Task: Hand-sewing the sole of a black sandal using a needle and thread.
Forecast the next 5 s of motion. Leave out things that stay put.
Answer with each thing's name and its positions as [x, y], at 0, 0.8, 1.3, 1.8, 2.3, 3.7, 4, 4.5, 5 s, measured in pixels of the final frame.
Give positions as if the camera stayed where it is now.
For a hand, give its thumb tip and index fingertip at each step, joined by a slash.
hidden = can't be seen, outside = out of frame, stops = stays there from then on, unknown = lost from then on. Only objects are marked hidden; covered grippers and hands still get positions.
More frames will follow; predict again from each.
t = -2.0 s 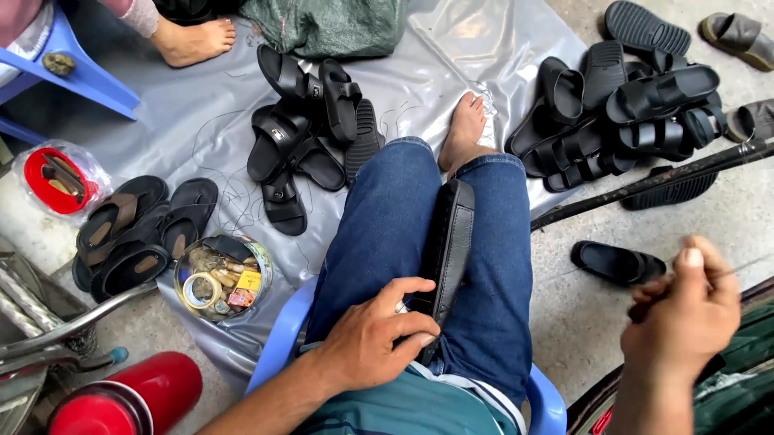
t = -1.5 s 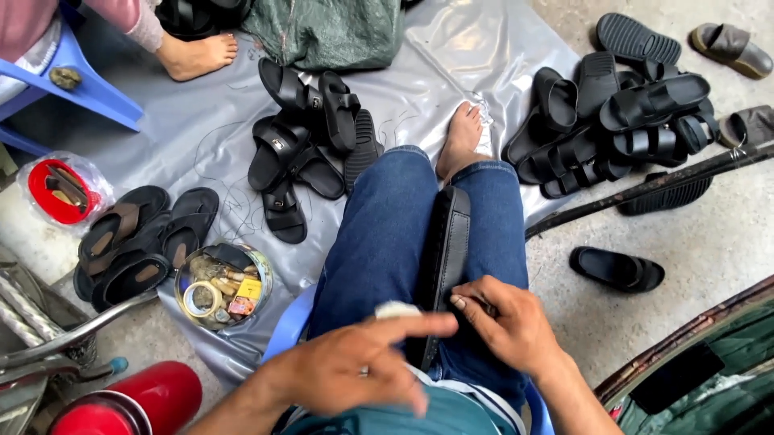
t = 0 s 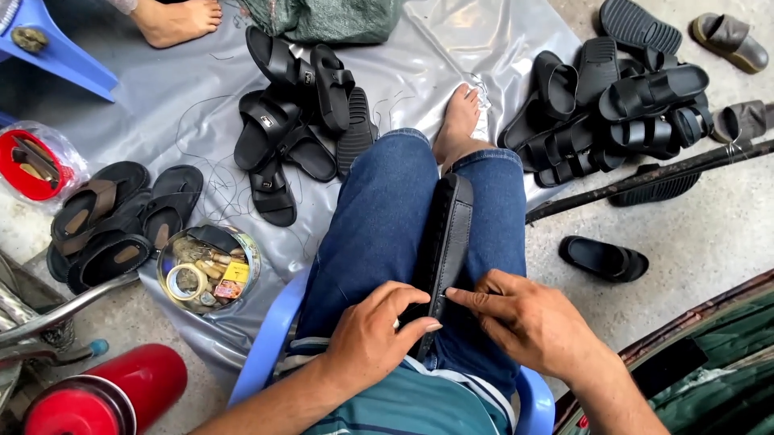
sewing awl needle: [452, 296] [453, 294] [452, 296] [447, 299] [444, 298] [501, 318] [492, 308] [477, 292] [482, 308]
left hand: [431, 325]/[422, 300] [433, 324]/[437, 307] [384, 321]/[388, 321] [416, 304]/[417, 284] [406, 297]/[414, 265] [423, 335]/[425, 330] [408, 318]/[421, 280] [413, 378]/[424, 356] [378, 302]/[397, 285]
right hand: [488, 319]/[452, 294] [478, 318]/[454, 298] [472, 316]/[459, 293] [464, 324]/[449, 298] [459, 322]/[447, 298] [486, 321]/[478, 320] [580, 280]/[586, 261] [460, 295]/[459, 287] [470, 321]/[463, 302]

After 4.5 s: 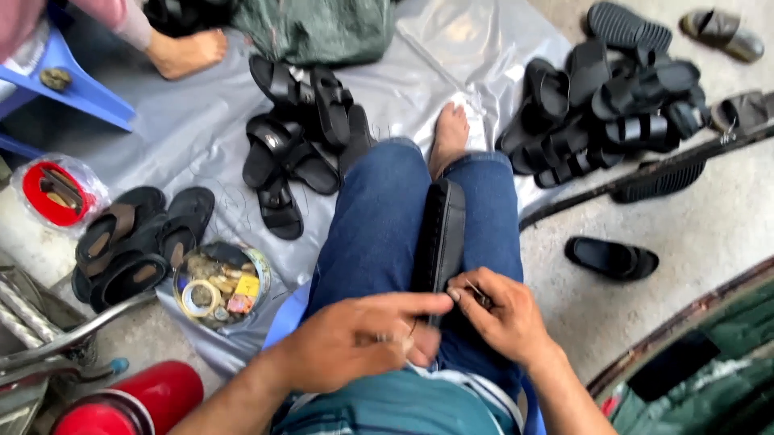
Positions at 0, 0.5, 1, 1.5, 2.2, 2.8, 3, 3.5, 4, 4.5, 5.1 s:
sewing awl needle: [474, 291] [479, 307] [449, 295] [443, 291] [442, 297] [443, 297] [436, 299] [499, 291] [491, 304] [649, 273] [465, 286]
left hand: [405, 373]/[418, 352] [376, 305]/[396, 288] [427, 322]/[424, 290] [426, 322]/[420, 296] [428, 325]/[432, 308] [406, 335]/[416, 335] [399, 295]/[403, 275] [428, 317]/[439, 285] [433, 304]/[434, 303] [417, 335]/[419, 327] [394, 372]/[395, 386]
right hand: [458, 295]/[457, 287] [468, 320]/[460, 302] [487, 315]/[450, 296] [483, 314]/[448, 292] [463, 310]/[455, 301] [465, 321]/[448, 298] [457, 322]/[440, 299] [533, 324]/[489, 286] [467, 301]/[469, 312] [627, 245]/[649, 261] [452, 292]/[452, 285]

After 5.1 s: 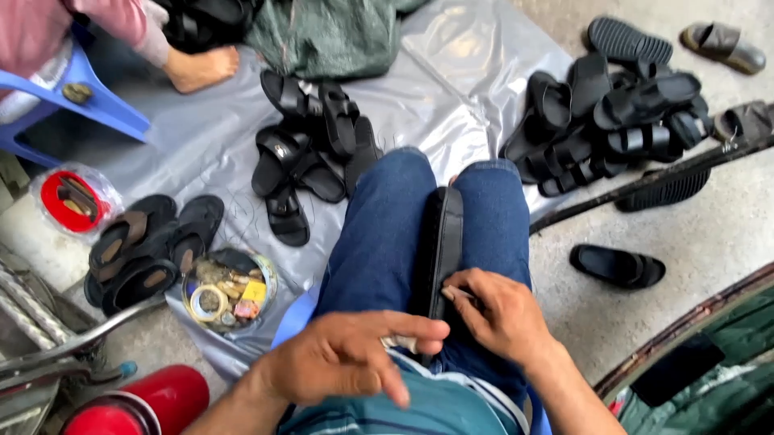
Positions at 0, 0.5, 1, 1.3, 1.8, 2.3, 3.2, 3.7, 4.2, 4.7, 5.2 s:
sewing awl needle: [467, 295] [472, 300] [450, 295] [443, 294] [448, 290] [445, 292] [449, 297] [509, 291] [485, 288] [487, 291] [489, 295]
left hand: [396, 376]/[397, 390] [401, 315]/[427, 293] [410, 312]/[411, 284] [425, 320]/[418, 298] [425, 318]/[427, 299] [428, 319]/[430, 302] [421, 308]/[429, 300] [420, 306]/[443, 290] [447, 301]/[449, 299] [431, 326]/[435, 321] [412, 335]/[421, 337]
right hand: [454, 301]/[453, 293] [458, 307]/[457, 302] [487, 319]/[451, 295] [484, 317]/[447, 294] [481, 314]/[452, 290] [471, 312]/[446, 292] [468, 316]/[451, 297] [536, 326]/[495, 290] [479, 308]/[472, 281] [539, 289]/[528, 283] [474, 300]/[474, 291]

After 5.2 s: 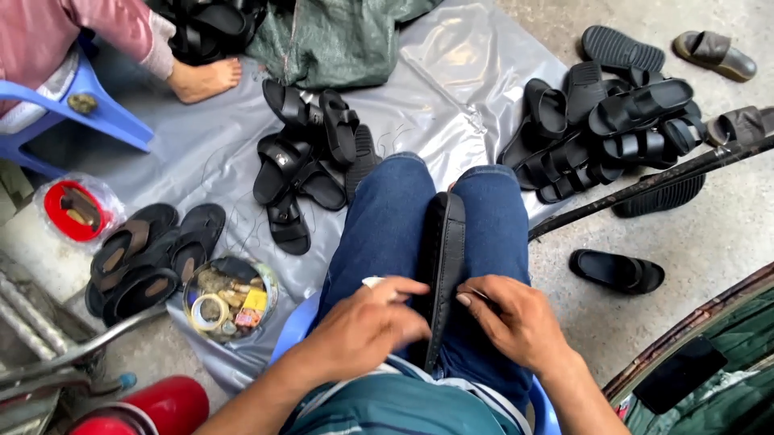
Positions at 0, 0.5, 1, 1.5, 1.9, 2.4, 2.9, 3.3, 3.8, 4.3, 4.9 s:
sewing awl needle: [483, 296] [476, 297] [449, 293] [447, 289] [445, 290] [446, 296] [445, 294] [434, 292] [441, 290] [522, 278] [507, 302]
left hand: [407, 337]/[416, 339] [404, 311]/[431, 291] [382, 287]/[381, 265] [429, 317]/[421, 293] [427, 316]/[418, 295] [426, 322]/[428, 304] [385, 319]/[393, 316] [402, 307]/[416, 299] [408, 295]/[414, 280] [399, 293]/[437, 284] [434, 301]/[436, 297]
right hand: [468, 301]/[468, 293] [465, 304]/[454, 291] [489, 318]/[452, 292] [488, 314]/[448, 289] [483, 313]/[446, 288] [476, 317]/[449, 297] [462, 314]/[450, 294] [462, 317]/[439, 292] [462, 313]/[441, 289] [543, 311]/[504, 275] [476, 301]/[474, 313]

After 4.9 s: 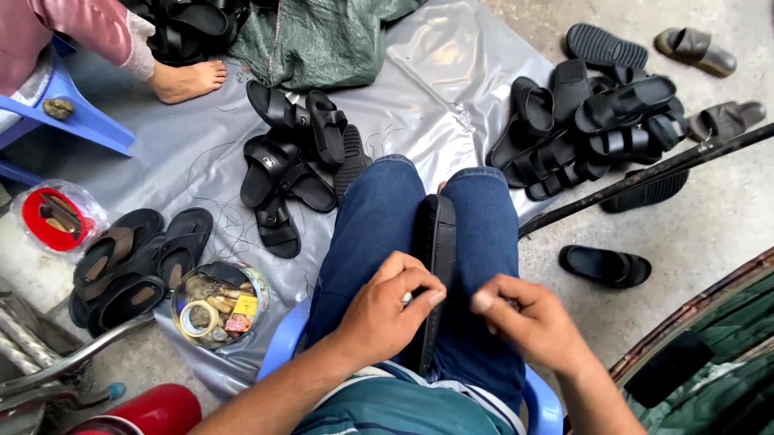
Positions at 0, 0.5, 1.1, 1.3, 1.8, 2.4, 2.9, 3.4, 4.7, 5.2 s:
sewing awl needle: [508, 302] [674, 245] [484, 269] [482, 279] [485, 288] [448, 283] [447, 282] [448, 287] [505, 289] [478, 294]
left hand: [435, 302]/[436, 297] [420, 322]/[426, 314] [402, 364]/[417, 368] [427, 341]/[426, 287] [326, 275]/[347, 269] [428, 318]/[420, 286] [426, 316]/[422, 289] [434, 321]/[432, 297] [418, 297]/[439, 279] [440, 298]/[443, 299]
right hand: [477, 301]/[475, 313] [622, 231]/[628, 236] [465, 280]/[462, 271] [463, 283]/[458, 275] [487, 317]/[474, 278] [485, 307]/[448, 284] [486, 304]/[449, 281] [473, 304]/[451, 287] [539, 317]/[497, 284] [468, 311]/[465, 270]

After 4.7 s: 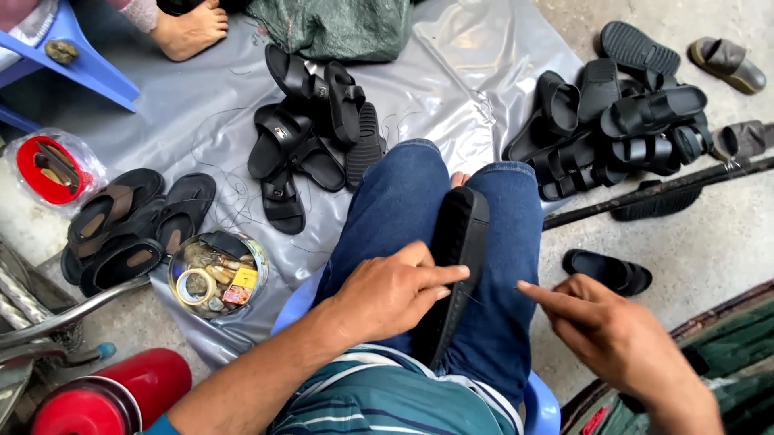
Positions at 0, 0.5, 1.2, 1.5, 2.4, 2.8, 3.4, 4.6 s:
sewing awl needle: [526, 290] [500, 294] [655, 261] [501, 292] [501, 278] [466, 273] [464, 271] [467, 266]
left hand: [439, 292]/[461, 275] [464, 295]/[465, 296] [437, 319]/[441, 313] [424, 296]/[428, 279] [359, 231]/[364, 231] [444, 308]/[443, 275] [443, 302]/[440, 273] [446, 292]/[448, 272]
right hand: [559, 321]/[519, 284] [489, 309]/[488, 268] [621, 251]/[621, 245] [488, 295]/[490, 286] [505, 312]/[493, 271] [505, 300]/[468, 273] [503, 296]/[465, 269] [496, 296]/[466, 262]

